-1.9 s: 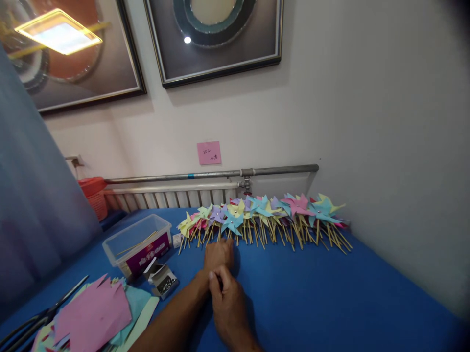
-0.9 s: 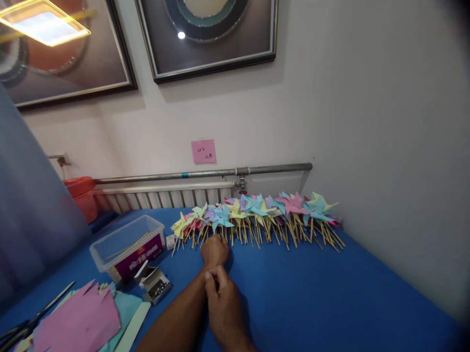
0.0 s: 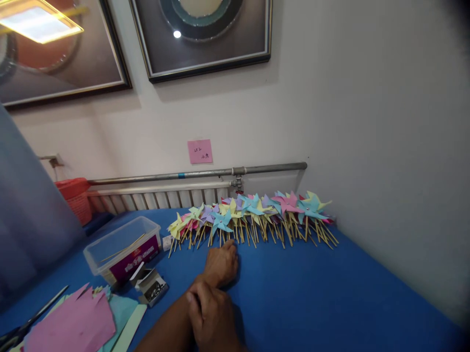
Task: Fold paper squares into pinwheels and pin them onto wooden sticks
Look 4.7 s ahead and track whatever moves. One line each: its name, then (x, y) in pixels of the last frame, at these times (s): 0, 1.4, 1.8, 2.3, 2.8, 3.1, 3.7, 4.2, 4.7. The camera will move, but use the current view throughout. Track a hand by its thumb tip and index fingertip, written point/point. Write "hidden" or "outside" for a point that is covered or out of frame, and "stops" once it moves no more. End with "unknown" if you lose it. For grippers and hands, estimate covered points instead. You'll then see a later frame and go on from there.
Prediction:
left hand: (235, 255)/(236, 255) (233, 251)/(230, 251) (236, 254)/(235, 254) (237, 253)/(235, 254) (244, 252)/(240, 252) (245, 252)/(239, 249) (245, 251)/(239, 248) (254, 264)/(252, 256) (257, 266)/(249, 257)
right hand: (193, 293)/(190, 301) (193, 292)/(190, 299) (192, 293)/(190, 298) (194, 293)/(190, 298) (197, 288)/(194, 295) stops

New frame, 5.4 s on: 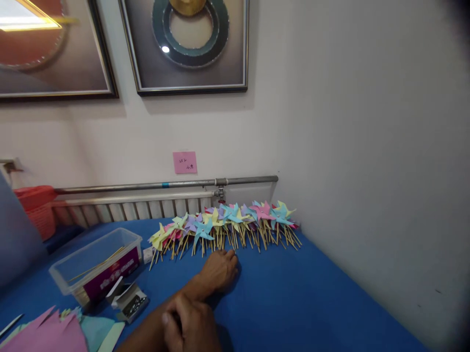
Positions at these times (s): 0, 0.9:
right hand: (170, 312)/(169, 318) (240, 258)/(237, 266)

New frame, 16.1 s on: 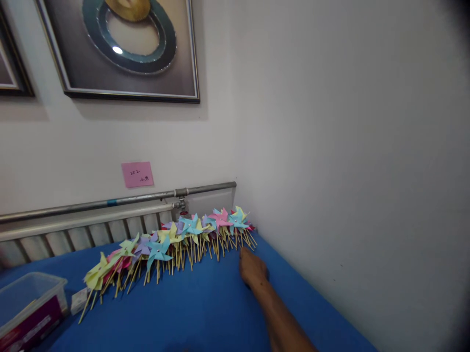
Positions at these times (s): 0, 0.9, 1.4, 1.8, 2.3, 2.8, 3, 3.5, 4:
right hand: (248, 259)/(240, 258) (179, 299)/(184, 311) (177, 301)/(182, 311) (179, 296)/(183, 304) (155, 317)/(154, 330) (158, 313)/(159, 333) (160, 306)/(163, 327) (159, 303)/(163, 322) (154, 309)/(160, 327)

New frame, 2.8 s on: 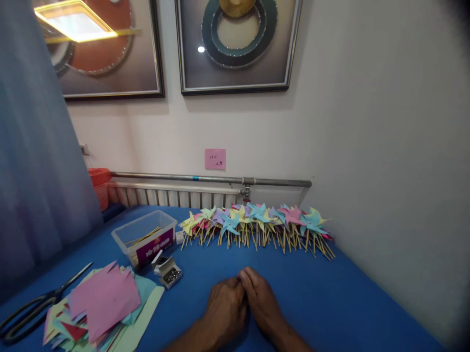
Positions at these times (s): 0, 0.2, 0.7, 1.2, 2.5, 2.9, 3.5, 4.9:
pink paper square: (107, 299) (107, 299) (107, 299) (107, 299) (230, 271) (230, 274) (231, 275) (233, 279)
left hand: (244, 298)/(249, 293) (238, 293)/(241, 292) (237, 291)/(236, 288) (222, 287)/(220, 286) (224, 256)/(216, 264) (224, 263)/(219, 270) (226, 266)/(220, 271) (226, 267)/(221, 268)
right hand: (241, 270)/(239, 285) (239, 267)/(239, 284) (240, 264)/(241, 279) (236, 267)/(238, 282) (253, 256)/(230, 261) (234, 266)/(229, 266) (231, 271)/(227, 272) (231, 274)/(228, 277)

